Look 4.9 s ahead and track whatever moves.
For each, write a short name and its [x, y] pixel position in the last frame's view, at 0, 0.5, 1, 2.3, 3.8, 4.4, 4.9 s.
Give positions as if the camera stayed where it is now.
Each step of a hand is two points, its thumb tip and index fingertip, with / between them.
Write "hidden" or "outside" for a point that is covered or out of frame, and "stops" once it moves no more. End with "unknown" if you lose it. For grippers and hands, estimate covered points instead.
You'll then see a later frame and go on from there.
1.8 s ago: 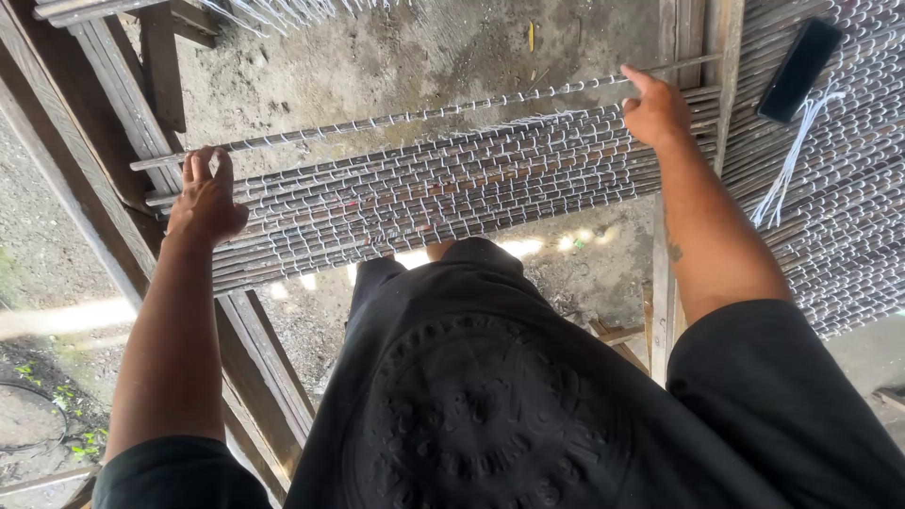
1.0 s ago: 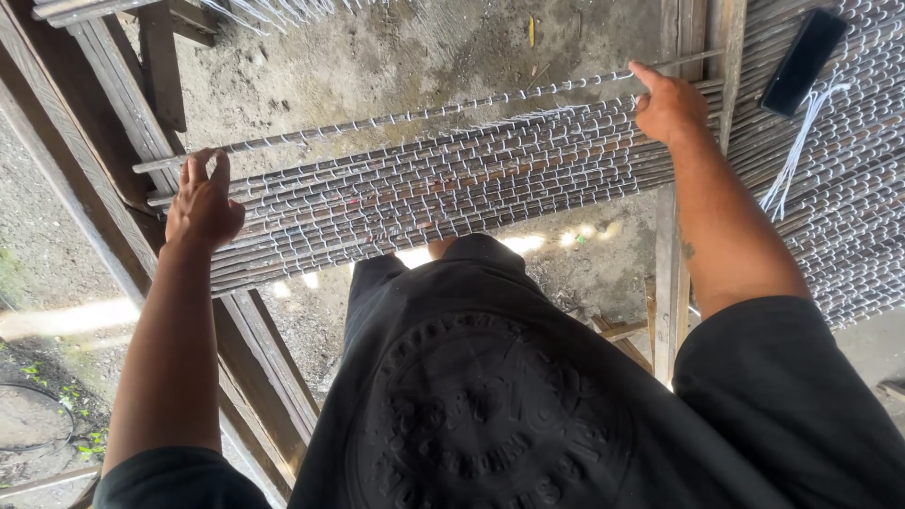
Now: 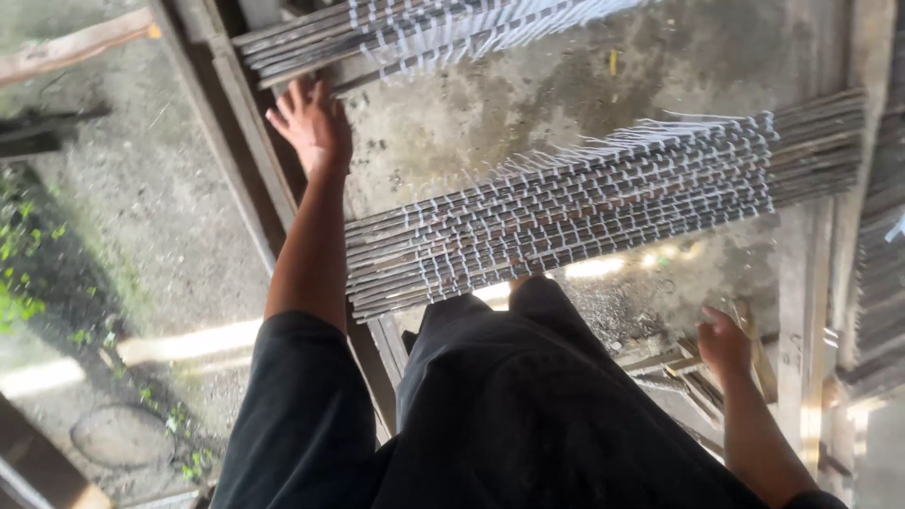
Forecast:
thin rod with white string loops: [544, 27] [551, 91] [571, 142] [533, 150] [542, 151] [548, 149] [555, 146]
left hand: [335, 105]/[326, 83] [340, 163]/[337, 159] [366, 195]/[364, 187] [372, 221]/[373, 185] [372, 231]/[370, 186] stops
right hand: [706, 326]/[704, 308] [658, 249]/[655, 229] [514, 227]/[502, 215] [427, 196]/[410, 160] [451, 186]/[435, 159] [462, 181]/[456, 148] [483, 184]/[477, 151]

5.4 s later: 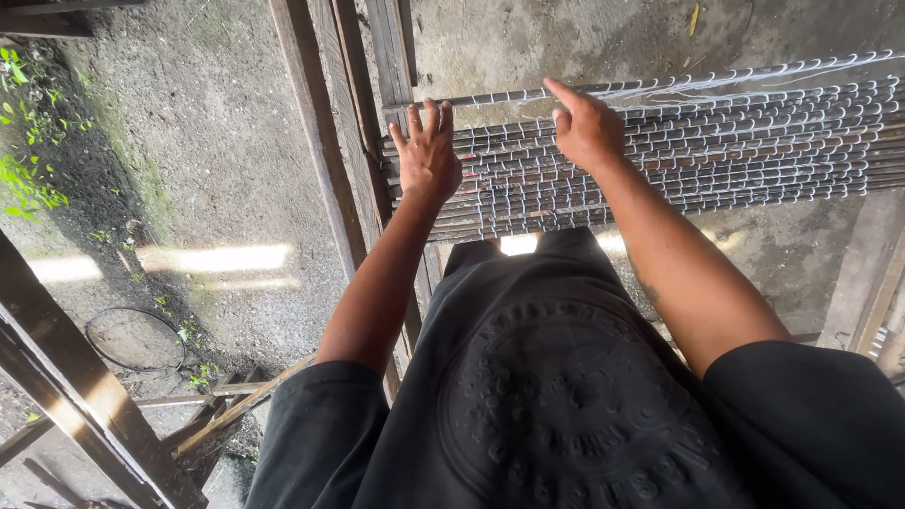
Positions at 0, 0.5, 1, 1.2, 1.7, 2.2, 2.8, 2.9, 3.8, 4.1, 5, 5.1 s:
thin rod with white string loops: [662, 82] [660, 82] [662, 82] [661, 82] [663, 82] [665, 83] [661, 83] [661, 82] [673, 83] [678, 81] stops
right hand: [560, 111]/[550, 75] [588, 110]/[592, 79] [595, 109]/[586, 74] [622, 107]/[627, 77] [592, 110]/[583, 80] [633, 101]/[652, 74] [655, 102]/[669, 61] [664, 102]/[679, 64] [691, 109]/[691, 69] [723, 98]/[731, 66] [766, 89]/[787, 56] [766, 91]/[786, 56]

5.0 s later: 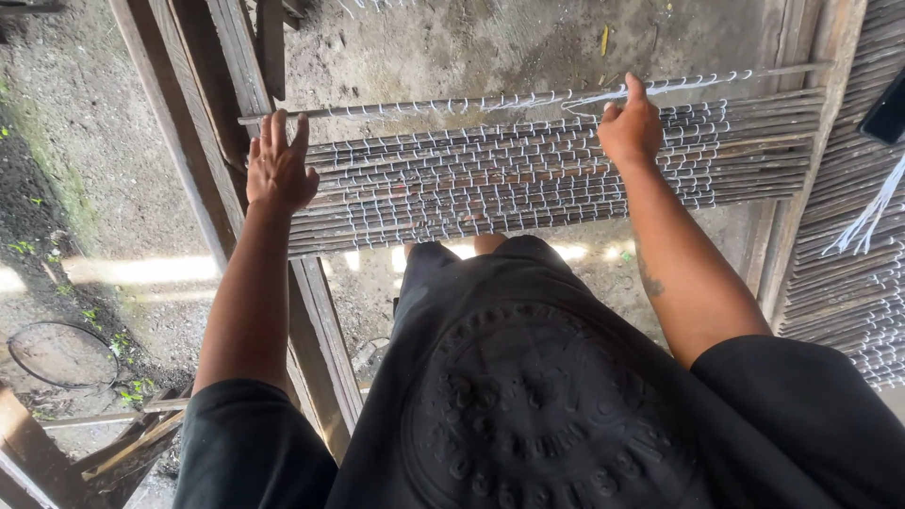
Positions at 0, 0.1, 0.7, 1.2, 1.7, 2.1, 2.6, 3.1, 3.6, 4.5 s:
right hand: [615, 106]/[632, 75] [615, 107]/[630, 75] [617, 108]/[623, 79] [613, 108]/[617, 76] [603, 109]/[602, 75] [592, 109]/[590, 82] [574, 109]/[568, 78] [609, 116]/[606, 81] [628, 103]/[629, 69] [642, 102]/[656, 70]

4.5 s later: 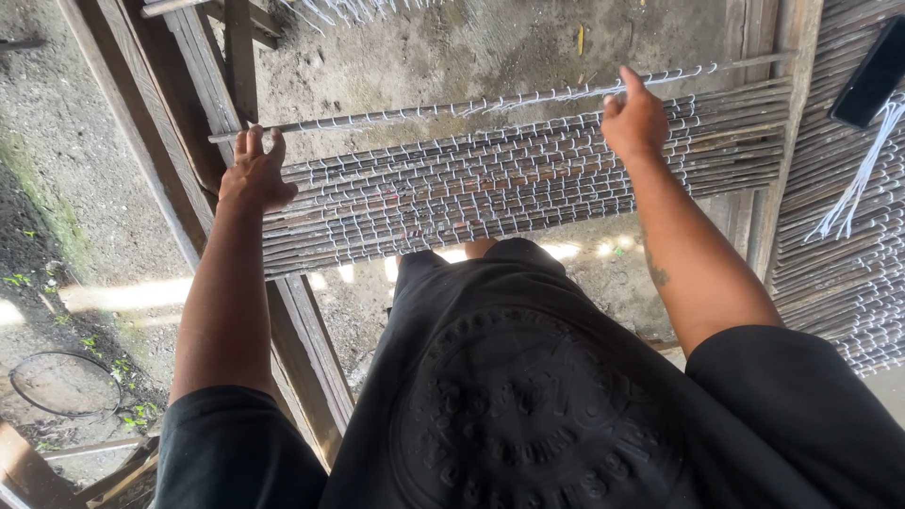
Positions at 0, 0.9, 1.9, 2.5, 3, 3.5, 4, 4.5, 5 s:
thin rod with white string loops: [502, 102] [499, 103] [494, 103] [489, 104] [482, 106] [482, 106] [489, 128] [507, 127] [507, 127]
thin rod with white string loops: hidden hidden hidden hidden hidden hidden hidden outside [437, 11]
left hand: [286, 190]/[278, 127] [288, 190]/[280, 126] [286, 191]/[279, 127] [288, 192]/[279, 127] [286, 192]/[279, 128] [288, 186]/[279, 129] [269, 168]/[264, 126] [214, 18]/outside [233, 67]/[227, 63]
right hand: [613, 100]/[624, 67] [626, 107]/[623, 72] [659, 96]/[670, 60] [690, 91]/[699, 54] [720, 97]/[726, 59] [715, 100]/[708, 60] [725, 114]/[726, 79] [662, 295]/[667, 281] [602, 248]/[609, 231]

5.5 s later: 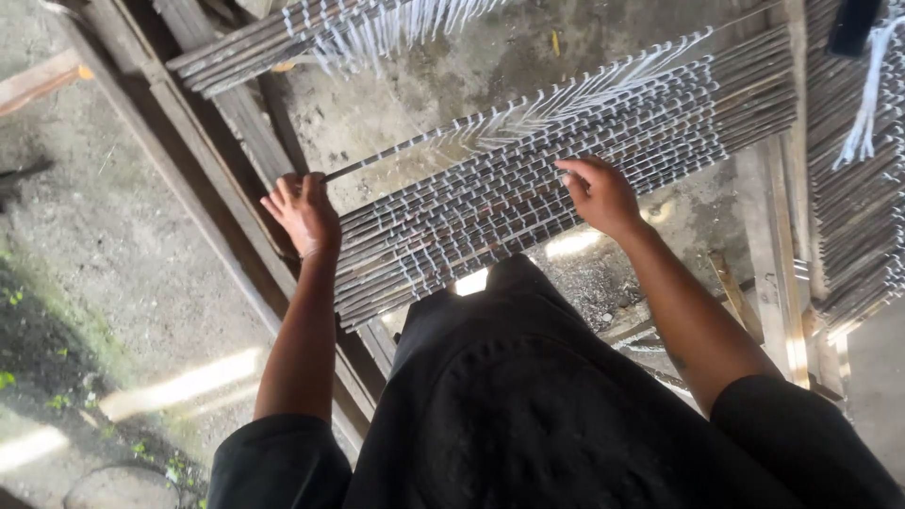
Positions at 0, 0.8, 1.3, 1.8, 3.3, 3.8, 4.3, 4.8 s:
thin rod with white string loops: [520, 103] [498, 123] [502, 129] [503, 131] [512, 127] stops
left hand: [323, 188]/[320, 185] [357, 208]/[366, 167] [351, 213]/[359, 168] [341, 220]/[366, 173] [339, 231]/[351, 186] stops
right hand: [570, 178]/[558, 163] [399, 196]/[371, 162] [404, 190]/[376, 159] [423, 174]/[418, 144] [446, 170]/[429, 145] [465, 162]/[454, 131] [469, 161]/[450, 133] [474, 155]/[454, 127]

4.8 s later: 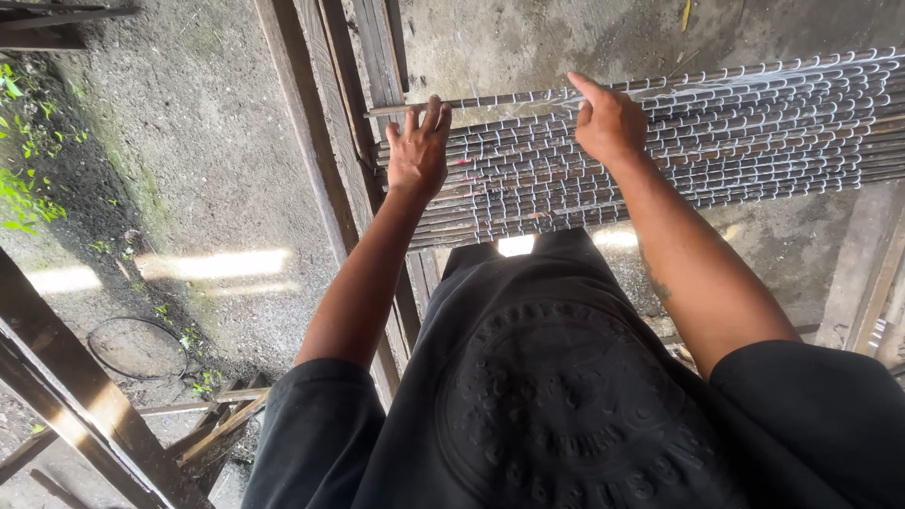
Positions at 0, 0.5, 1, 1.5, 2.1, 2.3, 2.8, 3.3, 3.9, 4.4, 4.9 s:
thin rod with white string loops: [648, 82] [648, 83] [647, 83] [651, 84] [647, 83] [648, 84] [650, 84] [665, 86] [670, 86] stops
left hand: [421, 154]/[448, 103] [421, 155]/[447, 102] [424, 156]/[447, 102] [425, 155]/[447, 102] [423, 154]/[447, 102] [421, 155]/[446, 103] [423, 160]/[447, 105] [433, 162]/[450, 104] [438, 167]/[454, 108] stops
right hand: [588, 106]/[576, 69] [607, 104]/[605, 66] [599, 116]/[591, 81] [600, 110]/[586, 78] [617, 105]/[613, 70] [634, 102]/[646, 67] [652, 107]/[648, 71] [686, 97]/[684, 61] [706, 99]/[703, 68] [735, 91]/[736, 56] [770, 87]/[778, 57]

